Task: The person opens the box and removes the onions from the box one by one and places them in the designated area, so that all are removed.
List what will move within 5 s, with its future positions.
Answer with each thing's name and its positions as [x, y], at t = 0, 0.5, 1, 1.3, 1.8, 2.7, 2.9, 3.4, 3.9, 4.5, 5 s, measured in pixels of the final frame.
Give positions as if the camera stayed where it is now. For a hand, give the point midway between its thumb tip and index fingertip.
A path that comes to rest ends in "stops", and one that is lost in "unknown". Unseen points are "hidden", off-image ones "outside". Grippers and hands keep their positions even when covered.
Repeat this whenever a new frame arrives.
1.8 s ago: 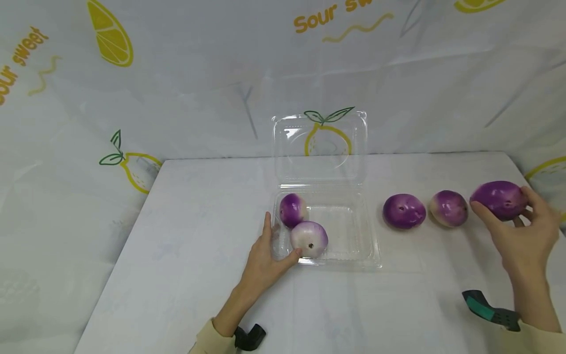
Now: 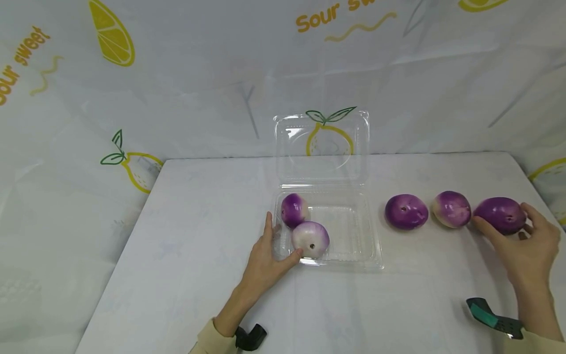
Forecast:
right hand: [513, 214] [516, 208] [492, 201] [467, 199] [422, 202] [341, 234] [330, 239] [320, 241] [319, 239] [316, 240] [323, 236]

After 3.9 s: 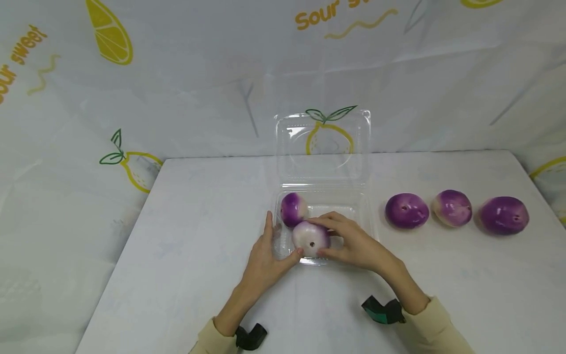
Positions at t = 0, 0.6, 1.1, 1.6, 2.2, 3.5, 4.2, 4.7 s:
pale white and lilac onion: [311, 238] [313, 238] [320, 235] [327, 231] [339, 227] [387, 225] [414, 240] [421, 251]
right hand: [319, 239] [316, 239] [323, 235] [328, 233] [340, 228] [389, 228] [420, 243] [427, 253]

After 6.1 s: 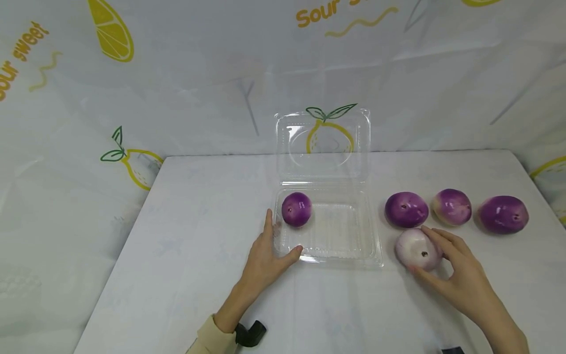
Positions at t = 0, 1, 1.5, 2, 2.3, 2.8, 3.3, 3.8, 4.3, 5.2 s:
deep purple onion: [296, 208] [296, 208] [296, 208] [296, 208] [296, 208] [297, 209] [296, 210] [301, 207] [324, 211] [413, 228]
right hand: [426, 253] [424, 252] [390, 233] [346, 221] [321, 216] [304, 212] [299, 211] [304, 207] [328, 213] [422, 235]

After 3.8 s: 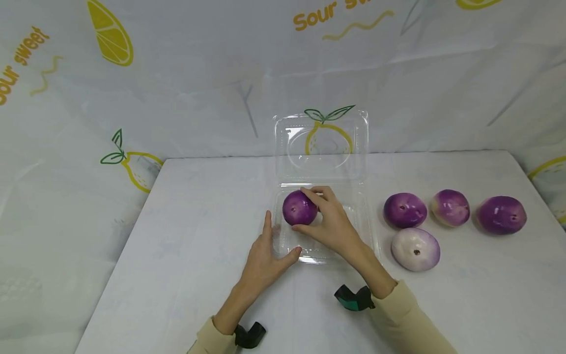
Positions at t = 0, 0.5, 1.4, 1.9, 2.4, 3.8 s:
deep purple onion: [300, 208] [323, 212] [411, 229] [462, 236] [467, 243] [463, 248]
right hand: [303, 209] [326, 214] [420, 236] [471, 239] [476, 248] [472, 251]

